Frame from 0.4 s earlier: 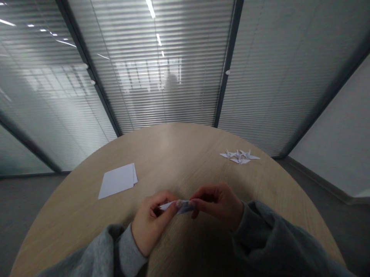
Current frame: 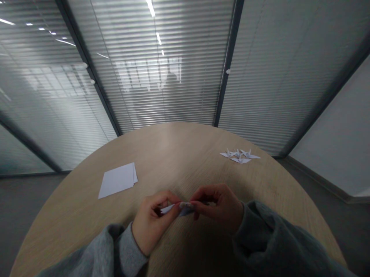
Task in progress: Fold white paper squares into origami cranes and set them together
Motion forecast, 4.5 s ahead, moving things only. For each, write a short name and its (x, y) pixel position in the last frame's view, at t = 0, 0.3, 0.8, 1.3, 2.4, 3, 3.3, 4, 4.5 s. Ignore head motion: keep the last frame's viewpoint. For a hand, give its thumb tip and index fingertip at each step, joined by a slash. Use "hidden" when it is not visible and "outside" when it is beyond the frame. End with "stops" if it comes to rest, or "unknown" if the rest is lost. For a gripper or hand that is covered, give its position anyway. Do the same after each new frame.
left hand: (183, 203)/(181, 213) (180, 200)/(179, 209) (181, 200)/(183, 206) (181, 200)/(182, 206) (184, 200)/(184, 209) (182, 201)/(184, 210) (183, 202)/(185, 211) (181, 200)/(185, 203) (182, 202)/(186, 205)
right hand: (186, 205)/(188, 209) (188, 203)/(188, 205) (189, 201)/(188, 202) (191, 200)/(188, 201) (193, 196)/(187, 196) (191, 199)/(186, 196) (190, 198)/(188, 199) (194, 191)/(189, 195) (190, 197)/(195, 201)

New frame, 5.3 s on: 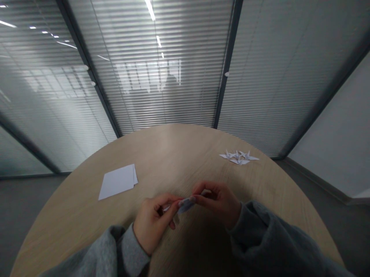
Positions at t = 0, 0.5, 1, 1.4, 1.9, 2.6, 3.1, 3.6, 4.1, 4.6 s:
partly folded white paper crane: (184, 205) (182, 198) (182, 190) (184, 188) (181, 196) (179, 194) (182, 188) (186, 192) (189, 192) (190, 191)
left hand: (181, 200)/(185, 205) (177, 192)/(178, 201) (173, 188)/(178, 194) (173, 187)/(177, 193) (188, 203)/(184, 203) (182, 199)/(181, 206) (175, 187)/(181, 199) (184, 197)/(187, 209) (175, 198)/(182, 193) (177, 204)/(188, 194)
right hand: (189, 198)/(193, 200) (193, 188)/(189, 191) (197, 181)/(194, 184) (190, 191)/(188, 189) (189, 195)/(192, 200) (195, 187)/(194, 194) (196, 183)/(195, 188) (187, 197)/(187, 197) (188, 194)/(195, 198) (188, 194)/(190, 197)

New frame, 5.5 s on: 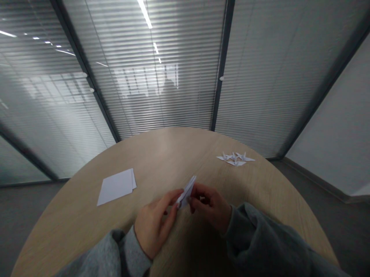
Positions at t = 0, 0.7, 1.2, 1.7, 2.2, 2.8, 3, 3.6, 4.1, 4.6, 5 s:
partly folded white paper crane: (186, 193) (184, 197) (183, 199) (182, 199) (182, 202) (183, 205) (183, 206) (184, 206) (183, 204) stops
left hand: (175, 206)/(183, 193) (176, 204)/(182, 204) (177, 204)/(179, 204) (177, 202)/(178, 205) (178, 202)/(179, 202) (177, 204)/(181, 206) (177, 204)/(181, 207) (176, 205)/(181, 208) (183, 204)/(179, 206) (178, 202)/(175, 207) (178, 204)/(176, 211)
right hand: (188, 201)/(187, 203) (188, 205)/(191, 209) (188, 206)/(190, 211) (182, 201)/(186, 199) (183, 205)/(189, 200) (185, 205)/(188, 202) (186, 205)/(189, 203) (186, 206)/(189, 210) (188, 201)/(190, 200) (183, 205)/(185, 203) (183, 204)/(187, 208)

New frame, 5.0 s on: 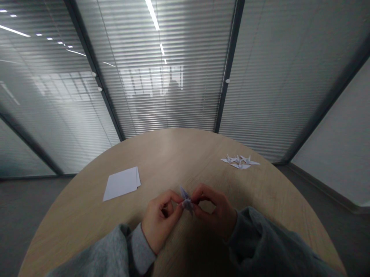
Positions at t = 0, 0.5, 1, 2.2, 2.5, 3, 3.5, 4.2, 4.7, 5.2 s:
partly folded white paper crane: (187, 202) (187, 202) (186, 200) (183, 197) (183, 195) (183, 190) (183, 192) (182, 193) (182, 198) (183, 199)
left hand: (184, 203)/(182, 210) (184, 207)/(183, 215) (183, 203)/(181, 210) (182, 194)/(187, 206) (183, 196)/(185, 204) (179, 190)/(185, 202) (180, 191)/(189, 206) (183, 194)/(188, 202) (183, 202)/(188, 203) (183, 204)/(187, 205)
right hand: (189, 203)/(193, 208) (193, 204)/(194, 209) (191, 204)/(191, 203) (194, 203)/(186, 205) (193, 200)/(185, 201) (196, 192)/(201, 194) (195, 195)/(191, 197) (193, 194)/(190, 194) (190, 199)/(189, 198) (192, 198)/(193, 200)

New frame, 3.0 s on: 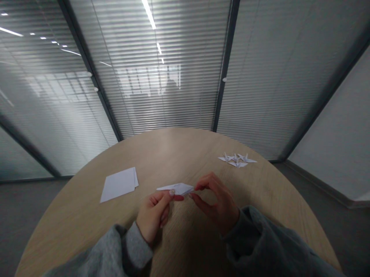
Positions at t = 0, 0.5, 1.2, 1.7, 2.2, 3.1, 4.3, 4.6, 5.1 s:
partly folded white paper crane: (180, 189) (179, 191) (179, 191) (179, 197) (179, 198) (177, 197) (179, 192) stops
left hand: (176, 189)/(182, 200) (176, 190)/(186, 205) (179, 192)/(185, 201) (180, 201)/(184, 202) (179, 202)/(183, 204) (177, 202)/(177, 211) (178, 193)/(183, 205) (178, 192)/(183, 206) (181, 195)/(185, 207)
right hand: (193, 191)/(197, 192) (191, 194)/(188, 196) (190, 193)/(186, 192) (187, 197)/(186, 196) (188, 197)/(190, 199) (193, 196)/(191, 196) (191, 195)/(191, 195) (191, 192)/(189, 196) (194, 188)/(190, 197)

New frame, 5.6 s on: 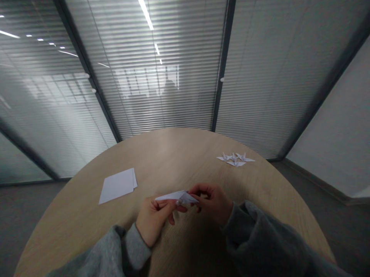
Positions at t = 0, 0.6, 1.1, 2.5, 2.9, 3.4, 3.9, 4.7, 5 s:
partly folded white paper crane: (180, 197) (180, 203) (179, 207) (178, 197) (180, 198) (179, 199) (180, 200) (183, 208) (185, 211)
left hand: (183, 199)/(187, 210) (180, 206)/(186, 213) (180, 209)/(185, 217) (179, 202)/(178, 202) (180, 202)/(181, 206) (177, 202)/(177, 206) (177, 200)/(178, 201) (175, 202)/(179, 206) (175, 203)/(181, 209)
right hand: (184, 196)/(186, 198) (187, 198)/(184, 195) (184, 205)/(182, 205) (185, 199)/(184, 199) (188, 198)/(188, 203) (186, 201)/(188, 206) (181, 201)/(184, 199) (187, 204)/(188, 207) (190, 207)/(191, 213)

